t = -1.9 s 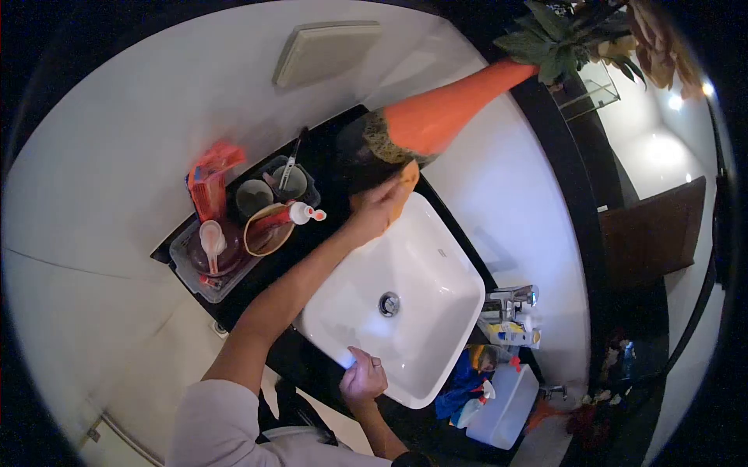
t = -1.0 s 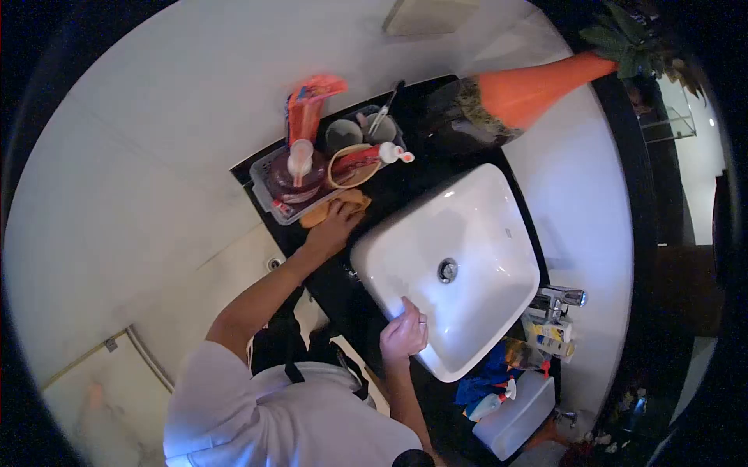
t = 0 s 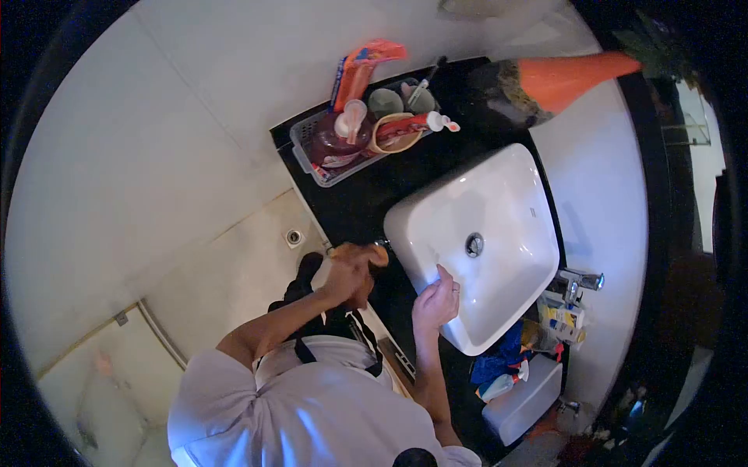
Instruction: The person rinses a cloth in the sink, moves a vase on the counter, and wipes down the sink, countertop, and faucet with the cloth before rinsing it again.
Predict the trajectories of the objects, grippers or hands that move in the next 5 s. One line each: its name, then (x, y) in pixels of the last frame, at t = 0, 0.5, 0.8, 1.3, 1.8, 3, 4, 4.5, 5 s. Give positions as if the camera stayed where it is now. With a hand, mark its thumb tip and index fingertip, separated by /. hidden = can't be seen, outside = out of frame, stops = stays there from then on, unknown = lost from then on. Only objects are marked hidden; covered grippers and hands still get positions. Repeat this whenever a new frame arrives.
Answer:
crumpled orange cleaning cloth: (360, 259) (369, 207) (413, 163) (389, 191) (376, 256) (503, 364) (469, 396) (473, 392) (468, 414)
left hand: (364, 263)/(372, 256) (370, 247)/(378, 221) (397, 188)/(410, 178) (385, 201)/(396, 195) (379, 286)/(390, 276) (438, 313)/(456, 293) (487, 341)/(498, 329) (464, 463)/(477, 466) (496, 392)/(504, 365)
right hand: (437, 283)/(442, 267) (438, 283)/(441, 266) (439, 280)/(441, 264) (438, 283)/(443, 265) (439, 281)/(445, 265) (507, 370)/(507, 364) (470, 401)/(473, 397) (460, 393)/(470, 388) (456, 419)/(466, 419)

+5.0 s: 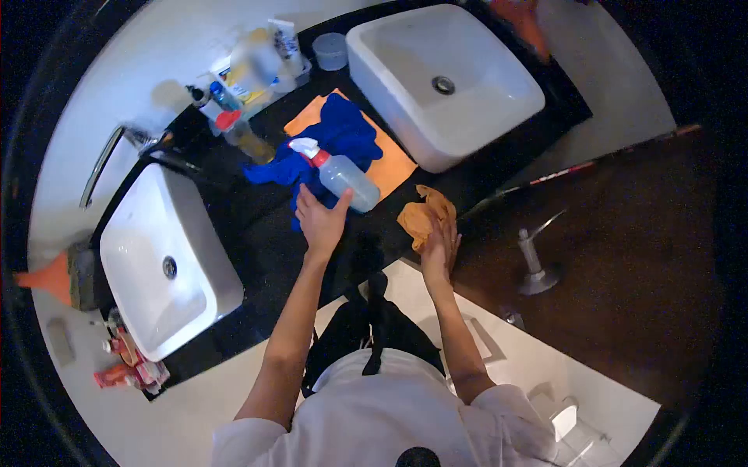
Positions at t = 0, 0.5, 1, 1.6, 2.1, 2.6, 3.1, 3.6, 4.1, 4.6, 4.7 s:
crumpled orange cleaning cloth: (425, 215) (492, 169) (546, 98) (523, 73) (534, 37) (597, 86) (588, 120) (554, 121) (470, 33) (518, 48) (515, 24)
left hand: (349, 193)/(299, 186) (336, 212)/(320, 185) (438, 117)/(397, 84) (427, 115)/(413, 76) (421, 119)/(404, 79) (430, 113)/(408, 75) (422, 115)/(401, 80) (415, 119)/(400, 79) (439, 101)/(405, 65) (433, 99)/(400, 67) (432, 100)/(400, 65)
right hand: (429, 238)/(435, 218) (492, 182)/(493, 173) (547, 100)/(551, 97) (518, 84)/(518, 68) (533, 46)/(536, 30) (593, 89)/(595, 78) (585, 125)/(594, 118) (551, 134)/(554, 122) (463, 33)/(464, 27) (508, 42)/(508, 36) (505, 20)/(505, 12)

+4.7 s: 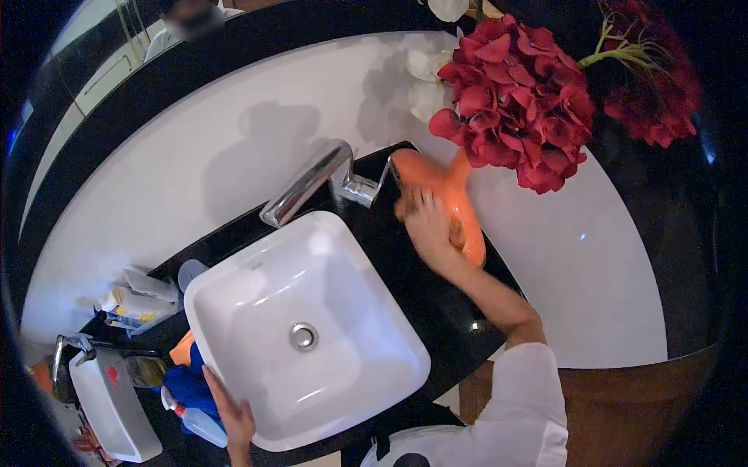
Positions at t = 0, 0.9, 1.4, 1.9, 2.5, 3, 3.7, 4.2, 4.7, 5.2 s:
crumpled orange cleaning cloth: (425, 214) (432, 252) (362, 185) (318, 165) (340, 148) (311, 165) (275, 254) (293, 206) (327, 192) (359, 185)
right hand: (409, 213)/(414, 192) (431, 257)/(417, 243) (352, 175)/(359, 152) (312, 146)/(314, 151) (353, 136)/(341, 133) (342, 135)/(328, 137) (289, 191)/(262, 208) (319, 152)/(296, 159) (342, 143)/(331, 150) (339, 216)/(339, 194)

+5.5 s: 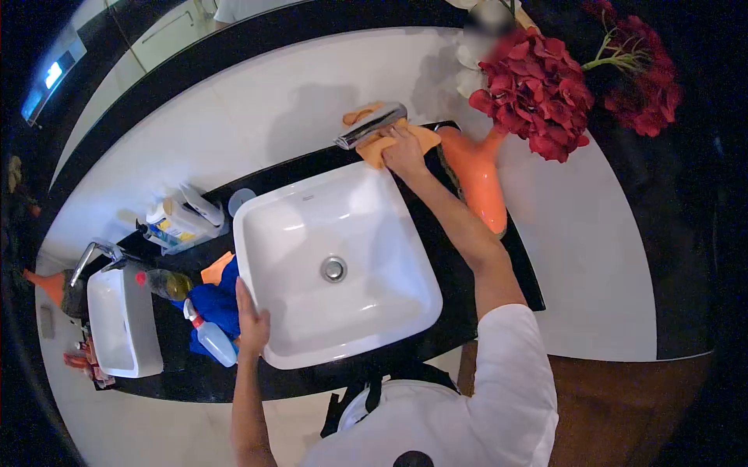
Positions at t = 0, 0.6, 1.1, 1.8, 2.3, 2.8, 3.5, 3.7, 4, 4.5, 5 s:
crumpled orange cleaning cloth: (389, 137) (415, 161) (412, 160) (404, 181) (420, 172) (425, 150) (408, 186) (400, 188) (422, 208) (401, 192) (348, 206)
right hand: (379, 146)/(376, 134) (415, 167)/(418, 154) (399, 183)/(393, 168) (399, 178)/(398, 173) (432, 157)/(426, 149) (438, 132)/(432, 125) (403, 182)/(400, 177) (396, 206)/(391, 197) (425, 196)/(413, 193) (395, 186)/(387, 183) (321, 207)/(325, 193)

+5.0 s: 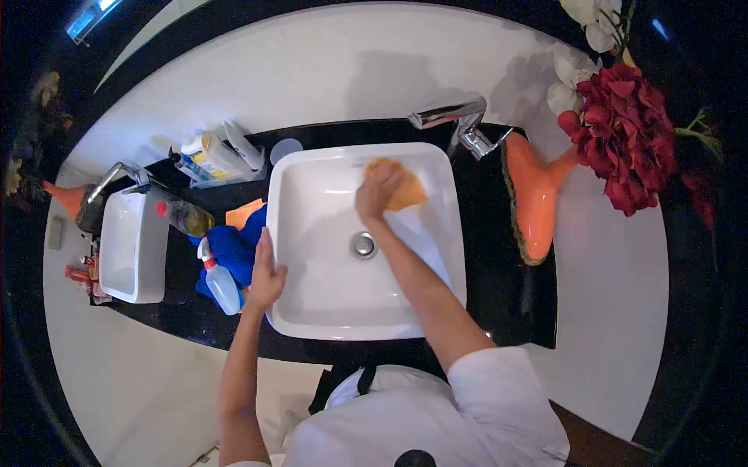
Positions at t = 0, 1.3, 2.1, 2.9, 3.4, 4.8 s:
crumpled orange cleaning cloth: (397, 184) (378, 222) (389, 276) (351, 317) (420, 240) (384, 150)
left hand: (281, 268)/(265, 229) (277, 266)/(259, 230) (278, 265)/(260, 231) (279, 250)/(262, 229) (279, 250)/(261, 229) (269, 299)/(249, 284)
right hand: (369, 178)/(377, 165) (371, 235)/(368, 228) (380, 292)/(376, 285) (341, 330)/(341, 320) (418, 255)/(419, 249) (368, 144)/(373, 144)

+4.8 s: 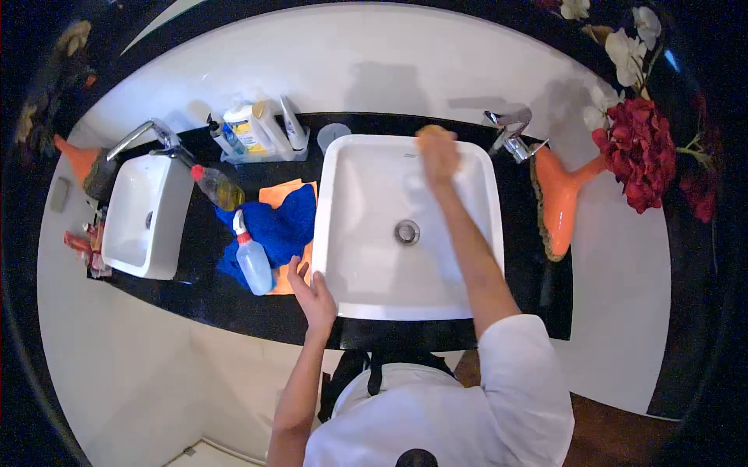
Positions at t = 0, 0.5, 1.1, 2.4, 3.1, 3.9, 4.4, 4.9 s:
crumpled orange cleaning cloth: (436, 145) (344, 165) (462, 248) (395, 247) (98, 236) (134, 217) (147, 205) (162, 213)
left hand: (316, 276)/(296, 259) (313, 282)/(290, 268) (245, 351)/(244, 341) (210, 343)/(214, 338) (107, 282)/(115, 274) (129, 216)/(131, 211) (142, 191)/(145, 191) (153, 191)/(161, 194)
right hand: (423, 138)/(426, 139) (334, 172)/(349, 159) (458, 245)/(462, 240) (394, 228)/(397, 228) (97, 238)/(101, 221) (145, 171)/(139, 164) (126, 173)/(129, 180) (122, 166)/(129, 169)

